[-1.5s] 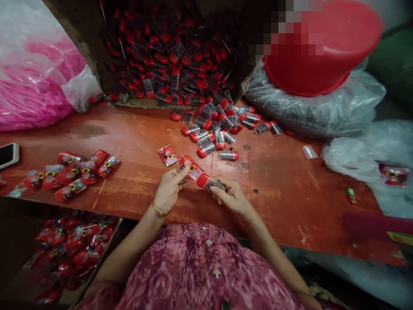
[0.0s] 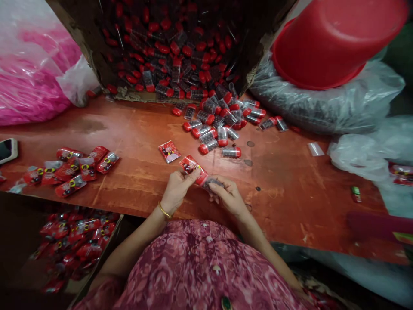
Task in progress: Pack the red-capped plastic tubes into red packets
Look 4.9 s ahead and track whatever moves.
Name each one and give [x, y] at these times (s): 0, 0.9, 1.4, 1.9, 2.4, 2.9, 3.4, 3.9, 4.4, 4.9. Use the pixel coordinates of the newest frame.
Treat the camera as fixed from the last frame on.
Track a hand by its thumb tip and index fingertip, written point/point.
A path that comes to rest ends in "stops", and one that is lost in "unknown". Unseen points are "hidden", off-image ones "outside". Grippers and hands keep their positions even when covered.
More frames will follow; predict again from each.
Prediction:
red printed packet: [193, 170] [176, 166] [90, 191] stops
red printed packet: hidden hidden [169, 152] [178, 157] [188, 155] [186, 176] [180, 162] [187, 167] [188, 163] [191, 156]
red-capped clear tube: [208, 146] [208, 146] [207, 148] [205, 162] [206, 159] [206, 159] [205, 163] [209, 180] [206, 175] [204, 167]
left hand: [201, 170]/[199, 171] [203, 168]/[205, 177] [101, 161]/[122, 153] [180, 165]/[181, 161] [191, 169]/[191, 159] [192, 175]/[190, 176] [181, 159]/[180, 164] [191, 164]/[189, 168] [198, 168]/[194, 166] [190, 159]/[195, 167]
right hand: [208, 183]/[205, 185] [204, 175]/[207, 177] [209, 155]/[210, 145] [208, 170]/[205, 160] [194, 166]/[191, 167] [196, 178]/[193, 186] [207, 166]/[205, 158] [209, 184]/[206, 178] [204, 178]/[203, 174] [204, 168]/[203, 167]

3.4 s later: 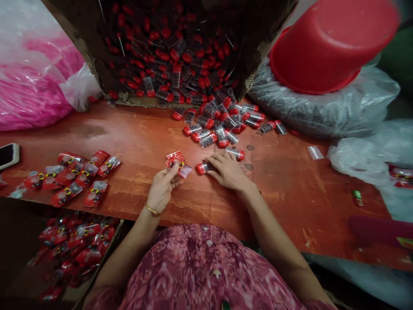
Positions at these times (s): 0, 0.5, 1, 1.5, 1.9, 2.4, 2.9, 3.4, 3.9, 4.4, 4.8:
red printed packet: [180, 166] [187, 171] [188, 168] [191, 161] [192, 162] [194, 166] [100, 174] [88, 180] stops
red-capped clear tube: [205, 167] [209, 185] [206, 180] [204, 172] [205, 173] hidden hidden hidden hidden hidden hidden
red printed packet: hidden hidden hidden hidden hidden hidden [177, 161] [177, 161] [190, 157] [195, 168] [190, 164]
red-capped clear tube: [234, 153] [234, 153] [234, 153] [234, 153] [234, 153] [234, 153] [232, 153] [212, 159] stops
left hand: [181, 164]/[180, 169] [191, 169]/[189, 172] [198, 173]/[194, 170] [190, 163]/[195, 171] [202, 171]/[199, 169] [202, 172]/[203, 177] [103, 161]/[119, 159] [180, 164]/[180, 159] [192, 165]/[192, 157] [198, 172]/[197, 173] [189, 163]/[187, 167]
right hand: [207, 170]/[205, 162] [209, 189]/[206, 182] [204, 183]/[203, 178] [204, 173]/[203, 172] [204, 174]/[205, 172] [200, 178]/[206, 177] [225, 157]/[230, 149] [209, 169]/[212, 160] [192, 168]/[189, 168] [198, 171]/[200, 184] [206, 158]/[208, 158]

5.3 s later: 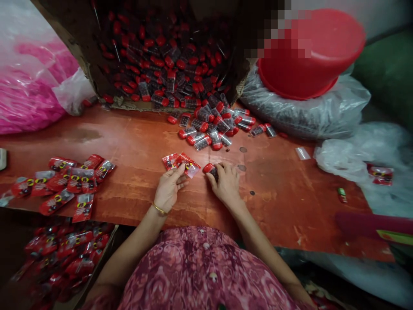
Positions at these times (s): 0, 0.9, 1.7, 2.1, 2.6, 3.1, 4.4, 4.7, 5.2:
red printed packet: [188, 165] [192, 168] [184, 169] [182, 170] [185, 168] [177, 167] [117, 173] stops
red-capped clear tube: [211, 171] [207, 182] [200, 177] [194, 180] hidden hidden hidden hidden hidden
red-capped clear tube: hidden [202, 143] [202, 143] [202, 143] [202, 143] [202, 143] [208, 165] stops
left hand: [186, 164]/[185, 168] [198, 171]/[195, 168] [201, 170]/[197, 170] [197, 171]/[196, 171] [201, 174]/[200, 175] [189, 170]/[192, 171] [179, 167]/[177, 161] stops
right hand: [208, 174]/[214, 167] [200, 188]/[200, 182] [198, 180]/[198, 179] [194, 187]/[197, 184] [194, 181]/[196, 181] [184, 179]/[193, 183] [187, 171]/[190, 166] [188, 169]/[190, 164] [188, 165]/[187, 174]

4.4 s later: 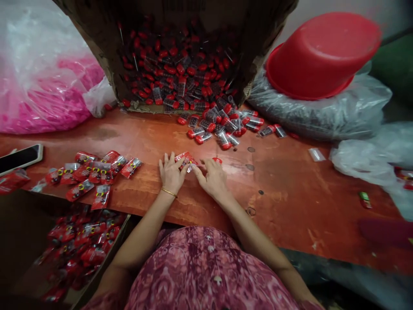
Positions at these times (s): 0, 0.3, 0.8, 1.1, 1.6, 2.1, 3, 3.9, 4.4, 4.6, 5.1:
red printed packet: [187, 161] [185, 161] [190, 157] [191, 164] [194, 162] [199, 166] [194, 161] [190, 160] [123, 163] stops
red-capped clear tube: [215, 161] [215, 160] [216, 161] [216, 161] [218, 164] [214, 182] [209, 170] hidden hidden hidden hidden
red-capped clear tube: [222, 139] [222, 139] [222, 139] [222, 139] [222, 139] [222, 139] [222, 139] [222, 139] [214, 153] [215, 159] [217, 158]
left hand: [187, 164]/[185, 158] [187, 161]/[185, 158] [189, 160]/[187, 156] [193, 164]/[193, 166] [193, 159]/[191, 164] [200, 163]/[197, 166] [201, 162]/[199, 162] [197, 162]/[197, 167] [156, 153]/[161, 151] [188, 165]/[186, 158] [190, 162]/[188, 158]
right hand: [195, 166]/[198, 162] [196, 164]/[198, 161] [196, 160]/[195, 170] [196, 166]/[195, 176] [214, 164]/[221, 167] [213, 183]/[213, 183] [210, 174]/[209, 173] [194, 169]/[203, 172] [222, 156]/[213, 152] [223, 166]/[215, 163] [207, 174]/[201, 173]

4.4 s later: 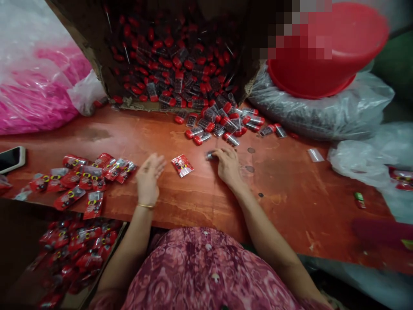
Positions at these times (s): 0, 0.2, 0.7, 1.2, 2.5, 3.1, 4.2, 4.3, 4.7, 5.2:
red printed packet: [182, 165] [183, 164] [186, 163] [189, 161] [193, 166] [192, 168] [195, 170] [195, 169] [195, 164] [193, 164]
red-capped clear tube: [214, 155] [215, 161] [217, 162] [217, 162] [220, 167] [213, 169] [210, 184] [209, 182] [206, 180] hidden
left hand: [152, 157]/[158, 154] [186, 168]/[184, 161] [189, 165]/[186, 160] [194, 166]/[193, 160] [191, 166]/[189, 168] [189, 167]/[187, 169] [204, 176]/[198, 170] [206, 176]/[199, 171] [207, 174]/[202, 171] [202, 174]/[199, 171]
right hand: [222, 158]/[212, 154] [223, 169]/[214, 166] [207, 178]/[200, 177] [198, 169]/[194, 169] [223, 177]/[227, 165] [219, 170]/[216, 164] [216, 183]/[210, 186] [215, 182]/[209, 184] [210, 178]/[204, 179] [199, 178]/[202, 178]

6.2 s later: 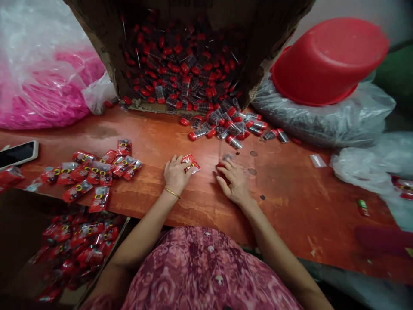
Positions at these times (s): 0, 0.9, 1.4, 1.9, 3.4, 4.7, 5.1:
red printed packet: [190, 164] [196, 159] [200, 166] [199, 167] [200, 167] [133, 161] [146, 158]
red-capped clear tube: [225, 160] [228, 161] [228, 161] [223, 162] [218, 181] hidden hidden
red-capped clear tube: [197, 133] [197, 133] [197, 133] [197, 133] [197, 133] [195, 137] [220, 172]
left hand: [193, 167]/[193, 164] [200, 162]/[200, 159] [208, 170]/[205, 169] [204, 164]/[201, 167] [211, 173]/[206, 172] [138, 154]/[150, 154] [198, 167]/[195, 161]
right hand: [217, 177]/[215, 169] [203, 166]/[199, 164] [208, 170]/[205, 179] [225, 161]/[221, 153] [213, 182]/[211, 179] [195, 143]/[193, 134] [218, 177]/[215, 164]

